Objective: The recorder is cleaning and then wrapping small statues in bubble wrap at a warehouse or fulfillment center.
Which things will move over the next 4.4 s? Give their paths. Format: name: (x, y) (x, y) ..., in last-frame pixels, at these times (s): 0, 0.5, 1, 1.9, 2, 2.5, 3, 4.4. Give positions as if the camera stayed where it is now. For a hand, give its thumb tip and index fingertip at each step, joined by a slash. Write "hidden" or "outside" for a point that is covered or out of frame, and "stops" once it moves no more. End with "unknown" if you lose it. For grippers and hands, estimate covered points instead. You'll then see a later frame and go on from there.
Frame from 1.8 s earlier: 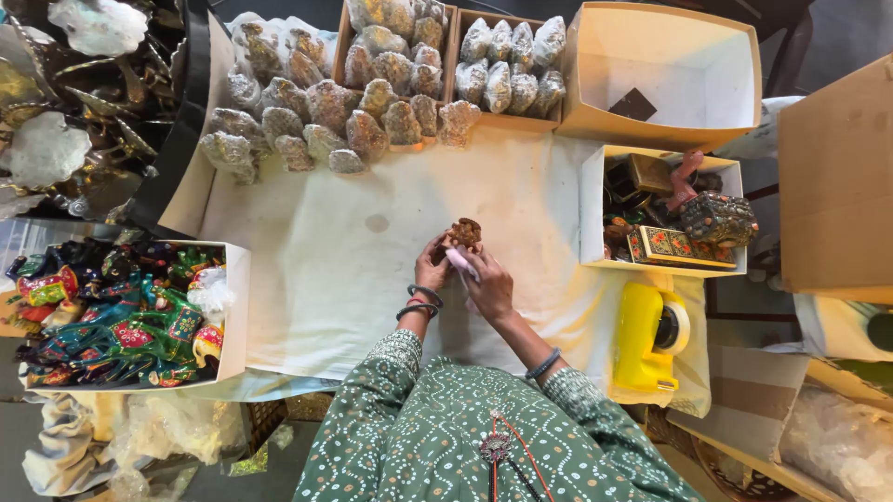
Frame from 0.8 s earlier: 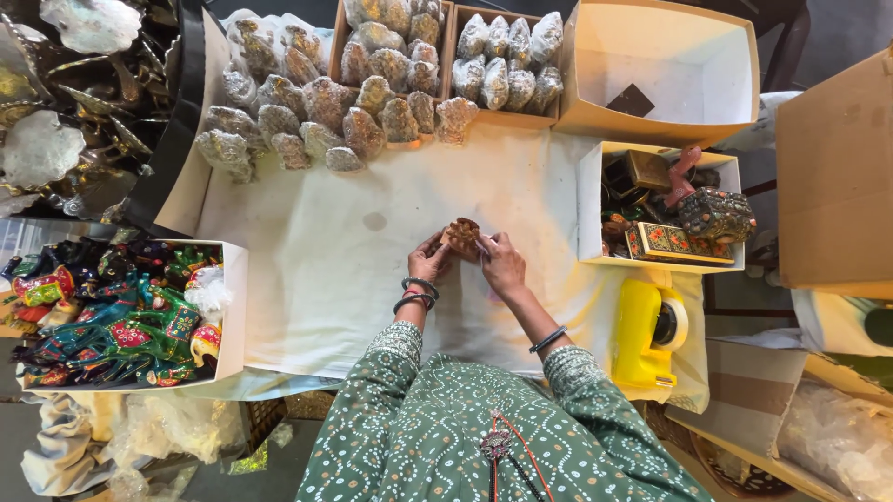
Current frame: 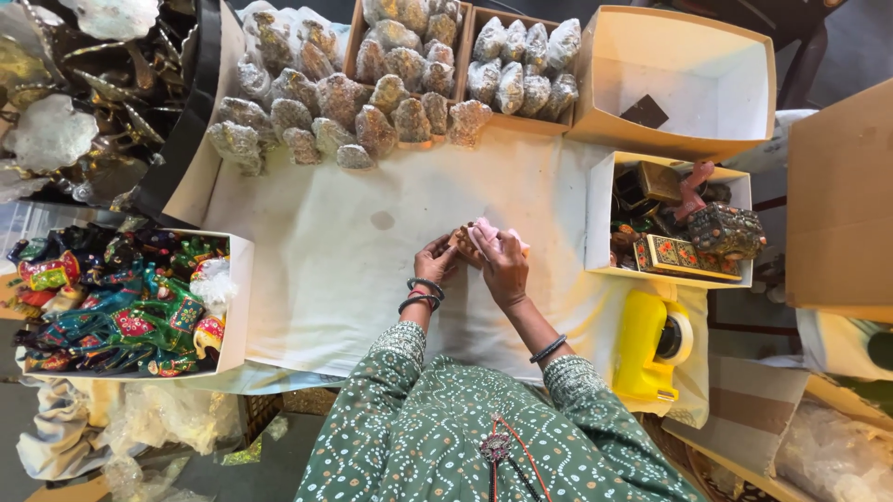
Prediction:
pink cleaning cloth: (500, 238) (497, 264) (500, 258) (509, 258) (508, 262) (511, 242) (522, 257) (523, 255)
right hand: (480, 250)/(474, 227) (486, 282)/(478, 261) (466, 264)/(458, 236) (483, 274)/(487, 251) (488, 292)/(486, 273) (471, 253)/(462, 239) (496, 283)/(486, 266) (479, 266)/(489, 253)

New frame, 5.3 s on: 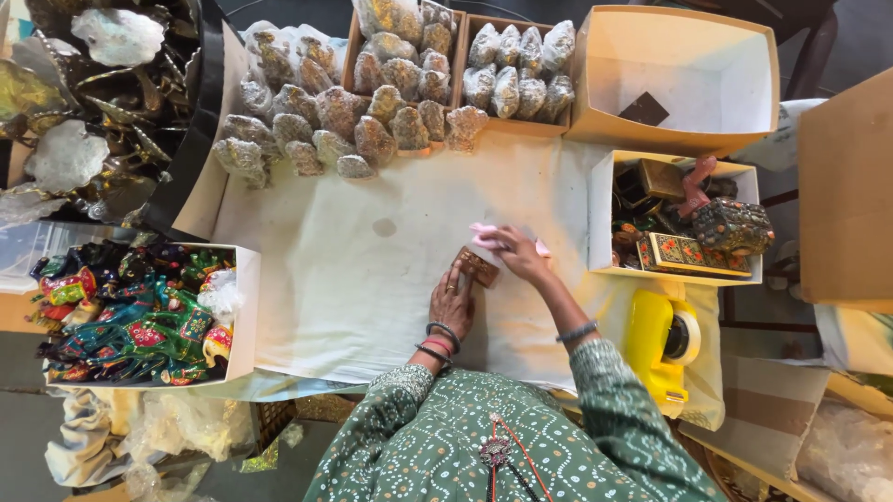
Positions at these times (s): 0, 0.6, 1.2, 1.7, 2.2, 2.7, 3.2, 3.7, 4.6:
pink cleaning cloth: (502, 241) (529, 250) (534, 273) (511, 258) (528, 274) (521, 267) (537, 254) (535, 257) (542, 263)
left hand: (470, 303)/(470, 266) (470, 302)/(475, 269) (469, 304)/(475, 269) (465, 294)/(474, 267) (465, 298)/(476, 267) (472, 279)/(452, 242) (486, 280)/(465, 244) (493, 285)/(462, 248) (491, 287)/(460, 246)
right hand: (496, 253)/(482, 237) (482, 252)/(459, 245) (506, 298)/(500, 277) (497, 249)/(487, 248) (504, 285)/(509, 266) (493, 248)/(492, 260) (533, 243)/(541, 233) (485, 245)/(477, 230) (487, 269)/(486, 248)

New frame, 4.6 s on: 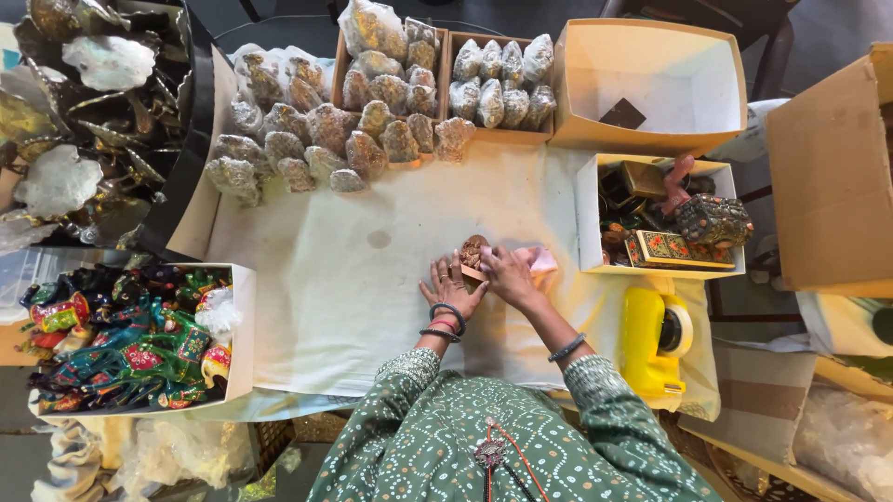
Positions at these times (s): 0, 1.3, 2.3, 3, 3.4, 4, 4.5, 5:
right hand: (483, 269)/(480, 250) (468, 260)/(456, 251) (474, 261)/(471, 249) (488, 238)/(490, 233) (488, 259)/(485, 250) (467, 232)/(468, 226) (472, 239)/(471, 235) (476, 239)/(472, 237)

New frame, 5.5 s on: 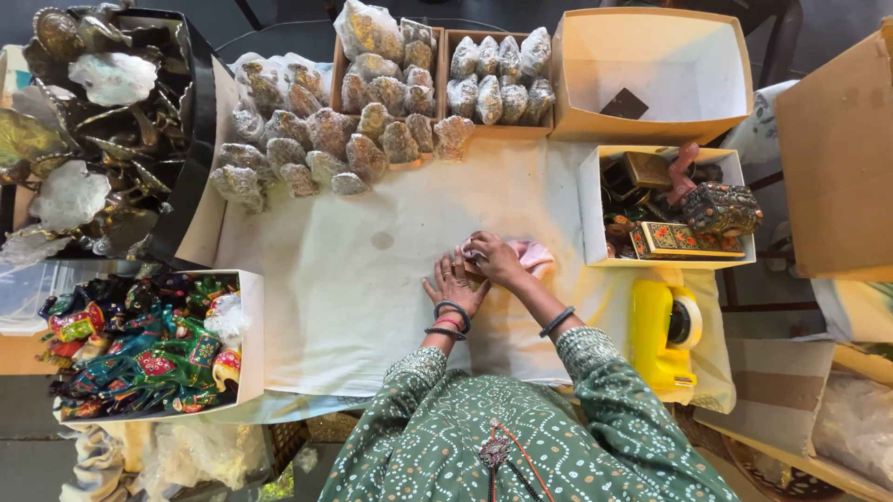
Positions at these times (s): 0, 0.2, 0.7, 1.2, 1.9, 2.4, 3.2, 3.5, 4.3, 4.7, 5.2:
right hand: (472, 257)/(465, 247) (484, 269)/(477, 258) (475, 253)/(480, 245) (492, 270)/(485, 261) (503, 284)/(501, 276) (492, 263)/(488, 262) (478, 230)/(485, 228) (483, 254)/(482, 245) (459, 241)/(456, 238) (462, 244)/(464, 239) (470, 242)/(472, 236)

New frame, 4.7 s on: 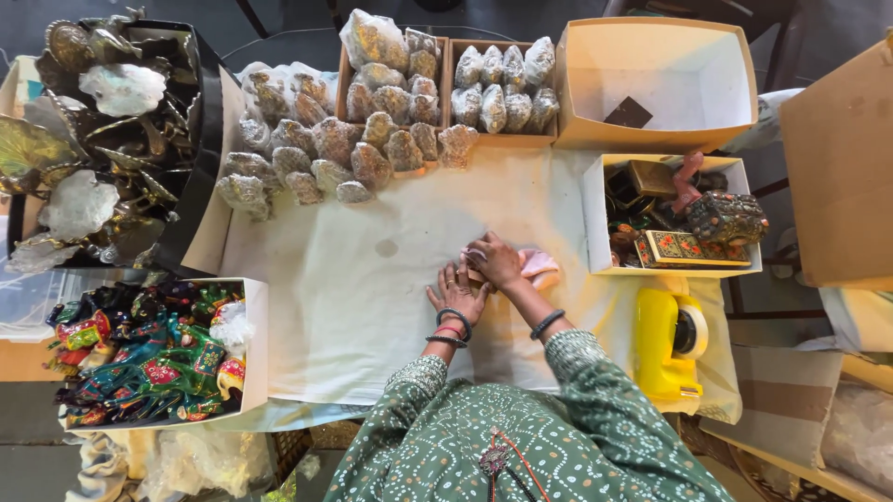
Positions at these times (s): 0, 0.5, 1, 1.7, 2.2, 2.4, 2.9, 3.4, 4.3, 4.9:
small brown carved statue: (476, 269) (477, 267) (479, 267) (480, 273) (480, 263) (482, 260) (480, 259) (487, 260) stops
pink cleaning cloth: (534, 265) (538, 265) (538, 261) (531, 258) (537, 259) (542, 263) (544, 292) (533, 260) (537, 278) (548, 280)
left hand: (491, 286)/(461, 255) (491, 288)/(463, 255) (491, 284)/(463, 255) (494, 284)/(462, 256) (492, 286)/(463, 256) (492, 285)/(462, 255) (493, 285)/(461, 253) (492, 307)/(479, 265) (467, 310)/(478, 270) (481, 322)/(484, 273)
right hand: (466, 253)/(468, 248) (474, 251)/(476, 245) (473, 249)/(474, 241) (471, 255)/(467, 253) (481, 237)/(475, 237) (492, 246)/(489, 238) (503, 294)/(499, 284) (496, 244)/(487, 232) (505, 281)/(507, 274) (504, 280)/(502, 270)

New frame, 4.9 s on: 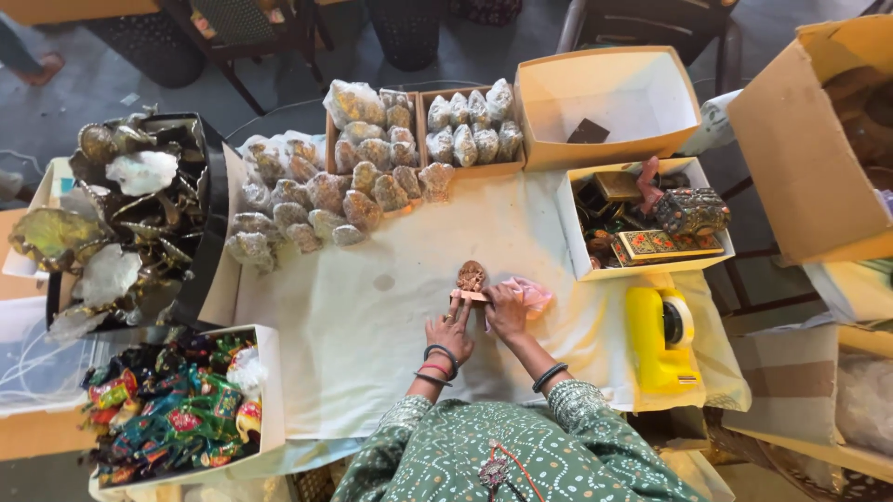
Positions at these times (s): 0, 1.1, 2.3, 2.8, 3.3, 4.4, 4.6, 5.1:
small brown carved statue: (470, 280) (463, 290) (459, 306) (459, 307) (454, 304) (456, 305) (454, 311) (445, 312)
pink cleaning cloth: (527, 297) (513, 309) (523, 312) (513, 317) (516, 310) (484, 318) (493, 327) (479, 315)
left hand: (469, 344)/(467, 297) (457, 314)/(449, 294) (452, 318)/(448, 301) (451, 321)/(445, 300) (449, 319)/(443, 300) (444, 325)/(442, 301) (444, 322)/(441, 300) (436, 326)/(428, 296)
right hand: (485, 301)/(483, 292) (487, 308)/(494, 288) (475, 298)/(476, 291) (477, 322)/(475, 308) (465, 294)/(462, 288) (431, 329)/(421, 312) (469, 337)/(462, 323) (442, 301)/(433, 301)

